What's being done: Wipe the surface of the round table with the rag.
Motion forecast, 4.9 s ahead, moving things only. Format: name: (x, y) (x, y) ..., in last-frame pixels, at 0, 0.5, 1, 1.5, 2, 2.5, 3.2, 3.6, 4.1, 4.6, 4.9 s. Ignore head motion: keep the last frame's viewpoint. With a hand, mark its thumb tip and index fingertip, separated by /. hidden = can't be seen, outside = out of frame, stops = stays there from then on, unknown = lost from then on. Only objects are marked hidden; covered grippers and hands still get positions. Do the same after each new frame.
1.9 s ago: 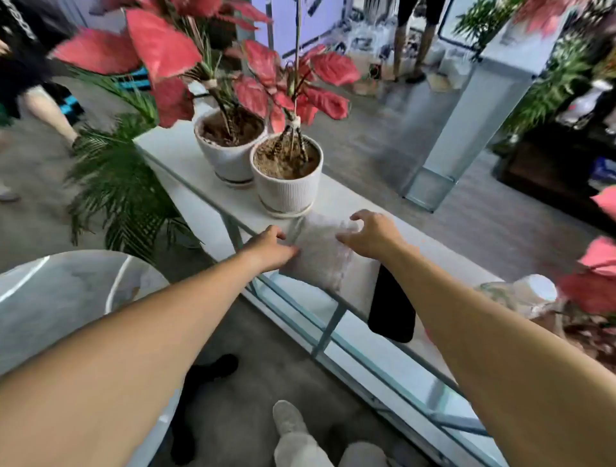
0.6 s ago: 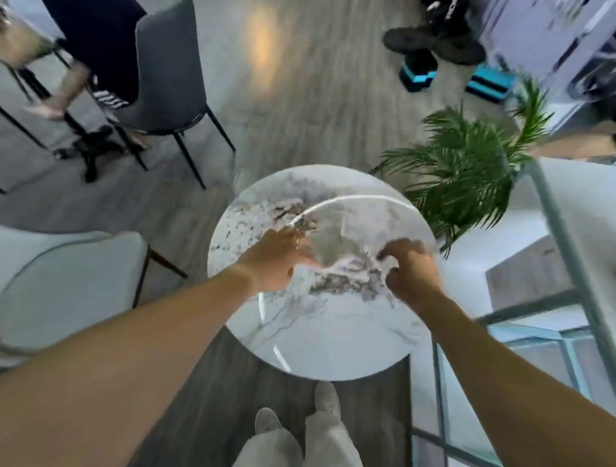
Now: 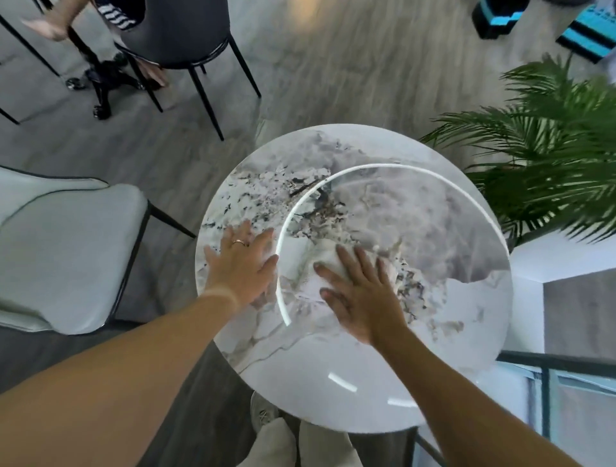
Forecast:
light gray cleaning rag: (332, 270) (312, 231) (316, 168) (283, 167) (265, 178) (298, 230) (362, 180) (370, 207) (412, 209) (433, 266) (461, 284)
left hand: (273, 251)/(269, 224) (262, 218)/(253, 193) (251, 214)/(246, 191) (246, 217)/(234, 192) (247, 216)/(232, 194) (266, 222)/(264, 203) (320, 197)/(319, 176) (346, 204)/(342, 179) (390, 224)/(386, 199) (398, 285)/(399, 253) (388, 315)/(396, 284)
right hand: (325, 286)/(320, 258) (302, 241)/(316, 211) (304, 189)/(314, 168) (279, 173)/(287, 153) (269, 190)/(264, 168) (302, 245)/(296, 220) (365, 171)/(367, 152) (378, 207)/(378, 185) (420, 214)/(423, 193) (450, 262)/(454, 240) (455, 300)/(471, 281)

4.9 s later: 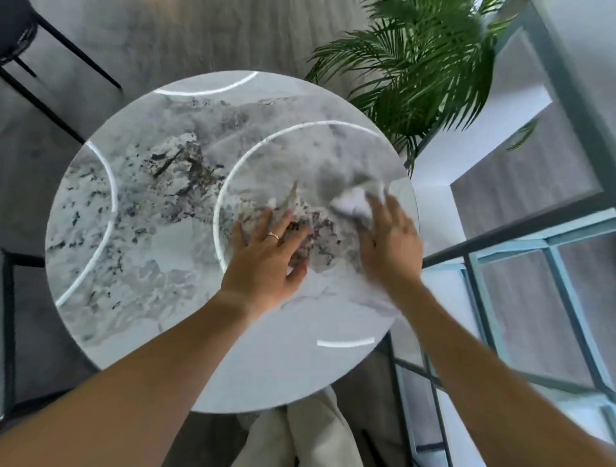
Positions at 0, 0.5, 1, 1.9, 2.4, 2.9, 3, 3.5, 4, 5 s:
light gray cleaning rag: (362, 202) (329, 256) (253, 362) (51, 291) (40, 211) (164, 100) (150, 102) (296, 89) (370, 134) (392, 280)
left hand: (303, 262)/(303, 228) (223, 322)/(230, 287) (133, 311)/(137, 288) outside/(77, 266) (80, 208)/(78, 215) (105, 142)/(102, 147) (117, 128)/(114, 135) (241, 96)/(219, 75) (332, 139)/(316, 100) (279, 321)/(281, 283)
right hand: (361, 221)/(369, 196) (320, 283)/(332, 253) (272, 362)/(239, 343) (53, 281)/(45, 260) (13, 193)/(58, 195) (130, 71)/(157, 81) (121, 78)/(152, 89) (276, 62)/(301, 76) (368, 114)/(383, 135) (394, 284)/(416, 283)

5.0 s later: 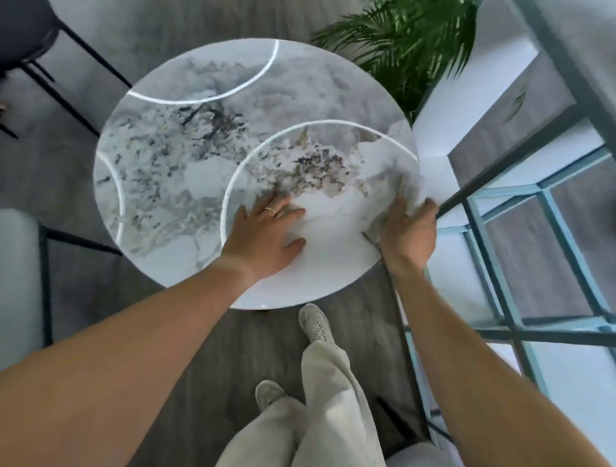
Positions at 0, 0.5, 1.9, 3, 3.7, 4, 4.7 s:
light gray cleaning rag: (399, 202) (199, 279) (153, 100) (405, 136) (231, 259) (170, 191) (149, 226)
left hand: (302, 236)/(302, 207) (160, 253)/(149, 236) (123, 69)/(140, 88) (390, 128)/(408, 113) (216, 257)/(208, 249) (154, 188)/(148, 184) (145, 234)/(136, 232)
right hand: (402, 201)/(421, 205) (222, 312)/(212, 280) (139, 83)/(152, 72) (396, 136)/(414, 128) (227, 255)/(226, 224) (176, 190)/(164, 165) (161, 222)/(148, 205)

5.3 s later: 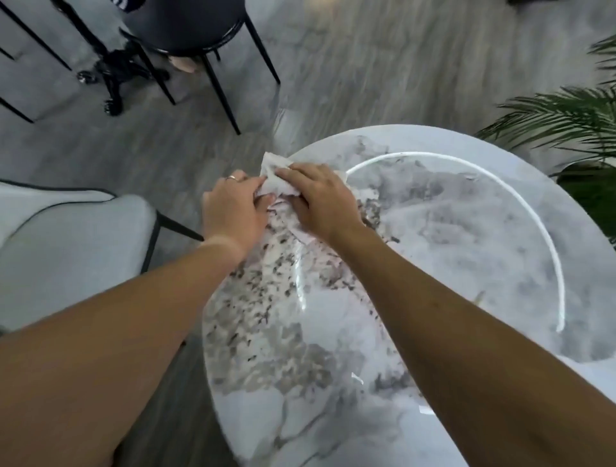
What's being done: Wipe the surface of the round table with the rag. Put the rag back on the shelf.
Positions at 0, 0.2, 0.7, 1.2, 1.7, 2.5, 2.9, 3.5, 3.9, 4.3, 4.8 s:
light gray cleaning rag: (284, 191) (324, 154) (379, 211) (420, 299) (512, 185) outside outside (234, 273) (294, 184) (338, 139) hidden
left hand: (272, 187)/(266, 170) (315, 155)/(311, 141) (368, 227)/(361, 205) (401, 287)/(420, 252) (492, 181)/(504, 155) outside outside/(280, 440) (219, 278)/(224, 245) (273, 179)/(279, 154) (291, 123)/(332, 108) unknown
right hand: (298, 190)/(290, 168) (339, 160)/(330, 136) (395, 231)/(386, 200) (436, 296)/(432, 266) (531, 194)/(530, 173) outside outside/(299, 457) (248, 288)/(247, 259) (298, 189)/(299, 165) (327, 150)/(356, 122) unknown

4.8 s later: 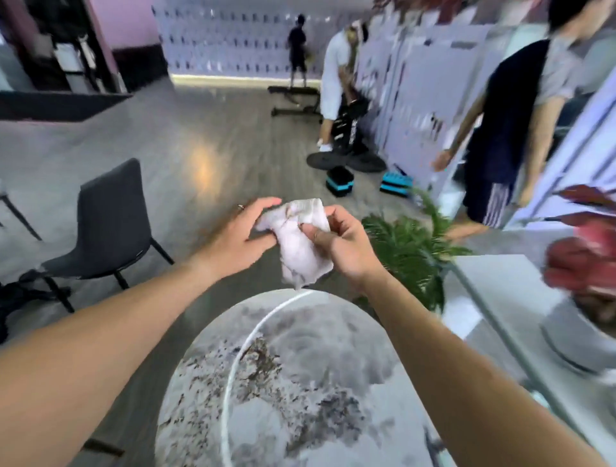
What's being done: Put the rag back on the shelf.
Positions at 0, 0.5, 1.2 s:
light gray cleaning rag: (300, 241) outside outside
left hand: (284, 238)/(290, 212) outside outside
right hand: (313, 231)/(318, 226) outside outside

